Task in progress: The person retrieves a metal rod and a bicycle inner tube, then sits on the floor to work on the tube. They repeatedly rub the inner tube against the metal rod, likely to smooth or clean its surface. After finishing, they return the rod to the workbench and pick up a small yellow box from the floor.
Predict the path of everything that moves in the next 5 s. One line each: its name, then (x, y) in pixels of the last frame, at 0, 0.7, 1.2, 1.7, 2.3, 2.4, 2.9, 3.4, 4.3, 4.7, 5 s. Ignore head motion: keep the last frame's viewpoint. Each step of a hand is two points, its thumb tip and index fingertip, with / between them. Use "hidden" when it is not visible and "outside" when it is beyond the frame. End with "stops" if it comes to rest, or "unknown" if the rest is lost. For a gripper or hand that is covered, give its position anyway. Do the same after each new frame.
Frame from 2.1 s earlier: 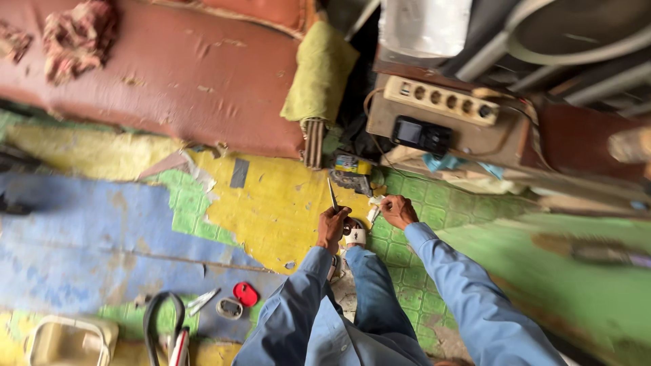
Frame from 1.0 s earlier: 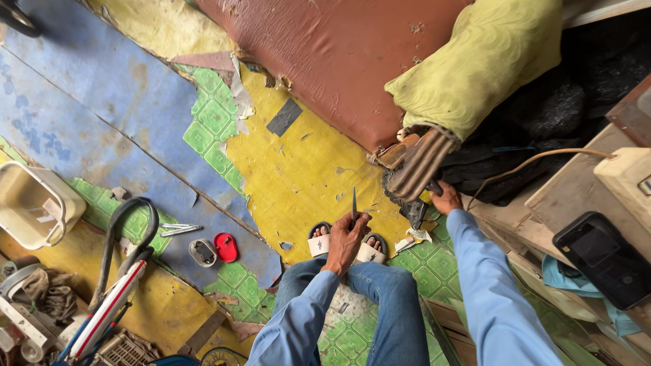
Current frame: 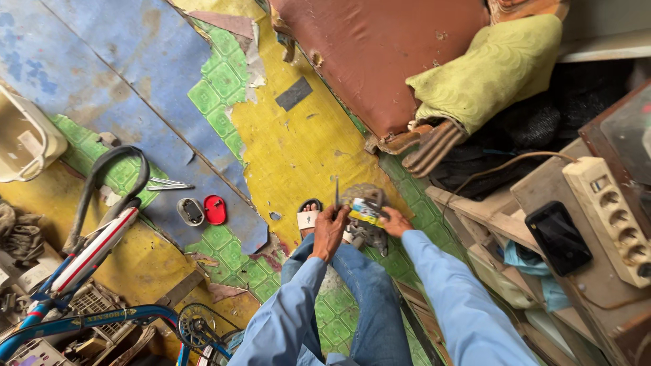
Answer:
metal scissors: (337, 200) (315, 196) (310, 193) (305, 190) (317, 189) (317, 194) (322, 230) (317, 233) (270, 228) (188, 216) (119, 234)
metal tire patch press with T-handle: (365, 213) (333, 190) (314, 169) (320, 168) (320, 168) (320, 168) (320, 168) (307, 173) (268, 187) (192, 188) (134, 173)
small yellow box: (367, 211) (331, 189) (314, 169) (321, 168) (321, 168) (321, 168) (321, 168) (309, 173) (272, 185) (193, 180) (135, 168)
grey power cord with plug: hidden hidden hidden (344, 147) (431, 125) (428, 139) (348, 213) (327, 229) (275, 220) (183, 207) (97, 220)
left hand: (346, 208)/(348, 212) (326, 193)/(330, 198) (308, 183)/(313, 186) (315, 186)/(321, 189) (329, 187)/(336, 193) (331, 195)/(336, 204) (336, 222)/(341, 233) (326, 218)/(332, 227) (275, 220)/(282, 234) (195, 213)/(211, 229) (117, 223)/(141, 234)
right hand: (371, 211)/(371, 200) (328, 192)/(327, 184) (307, 172)/(308, 165) (329, 153)/(325, 140) (450, 133)/(456, 133) (448, 156)/(456, 160) (346, 228)/(347, 228) (308, 188)/(315, 154) (267, 182)/(267, 176) (190, 176)/(195, 171) (123, 164)/(129, 156)

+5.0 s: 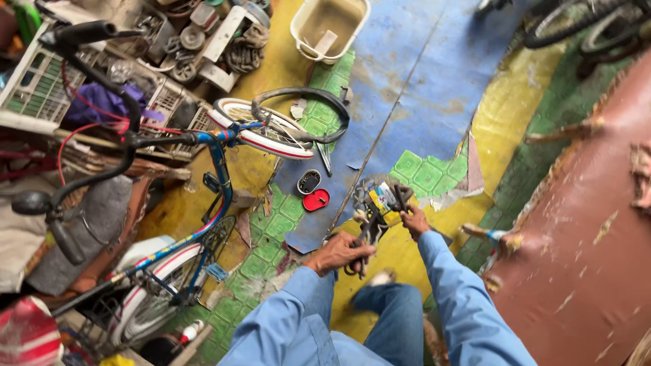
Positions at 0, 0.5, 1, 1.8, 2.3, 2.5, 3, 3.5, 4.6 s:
metal scissors: (361, 247) (376, 196) (372, 177) (387, 140) (384, 147) (381, 150) (378, 148) (372, 146) (361, 87)
metal tire patch press with T-handle: (381, 203) (391, 162) (389, 145) (382, 119) (374, 128) (367, 129) (356, 122) (345, 118) (351, 122)
small yellow box: (384, 202) (396, 155) (388, 140) (378, 120) (373, 124) (368, 125) (353, 115) (342, 109) (349, 111)
grey power cord with plug: (364, 226) (386, 165) (366, 153) (387, 108) (377, 123) (375, 127) (369, 128) (367, 125) (378, 79)
left hand: (373, 248)/(366, 263) (391, 195)/(388, 211) (387, 173)/(389, 182) (401, 132)/(405, 143) (394, 138)/(398, 146) (392, 139)/(397, 148) (388, 139)/(393, 146) (382, 136)/(386, 141) (367, 80)/(368, 80)
right hand: (391, 202)/(393, 196) (395, 148)/(391, 147) (378, 132)/(374, 130) (383, 118)/(374, 120) (371, 121)/(366, 125) (366, 119)/(360, 123) (350, 106)/(346, 110) (341, 97)/(337, 100) (350, 94)/(334, 93)

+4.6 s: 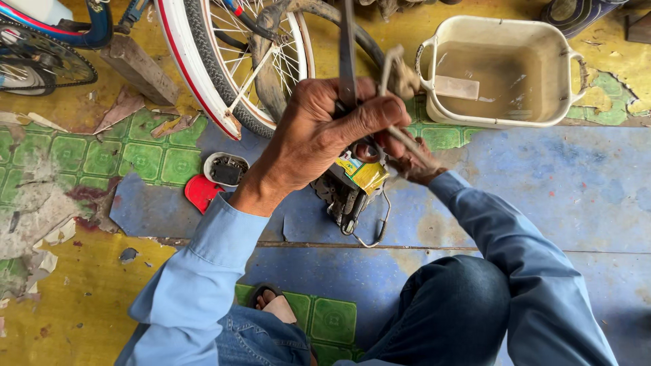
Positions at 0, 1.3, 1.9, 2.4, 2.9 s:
metal scissors: (348, 86) (406, 209) (289, 212) (291, 209) (288, 223)
metal tire patch press with T-handle: (349, 185) (349, 172) stops
small yellow box: (362, 170) (356, 160) (353, 161) (353, 167) (380, 216)
grey power cord with plug: (392, 91) (457, 186) (440, 159) stops
left hand: (394, 110)/(402, 124) (414, 214)/(403, 219) (298, 214)/(291, 216) (302, 213)/(289, 211) (259, 195)/(250, 199)
right hand: (388, 155)/(375, 124) (456, 177)/(454, 175) (373, 167)/(377, 162) (374, 174)/(374, 176) (408, 213)/(403, 209)

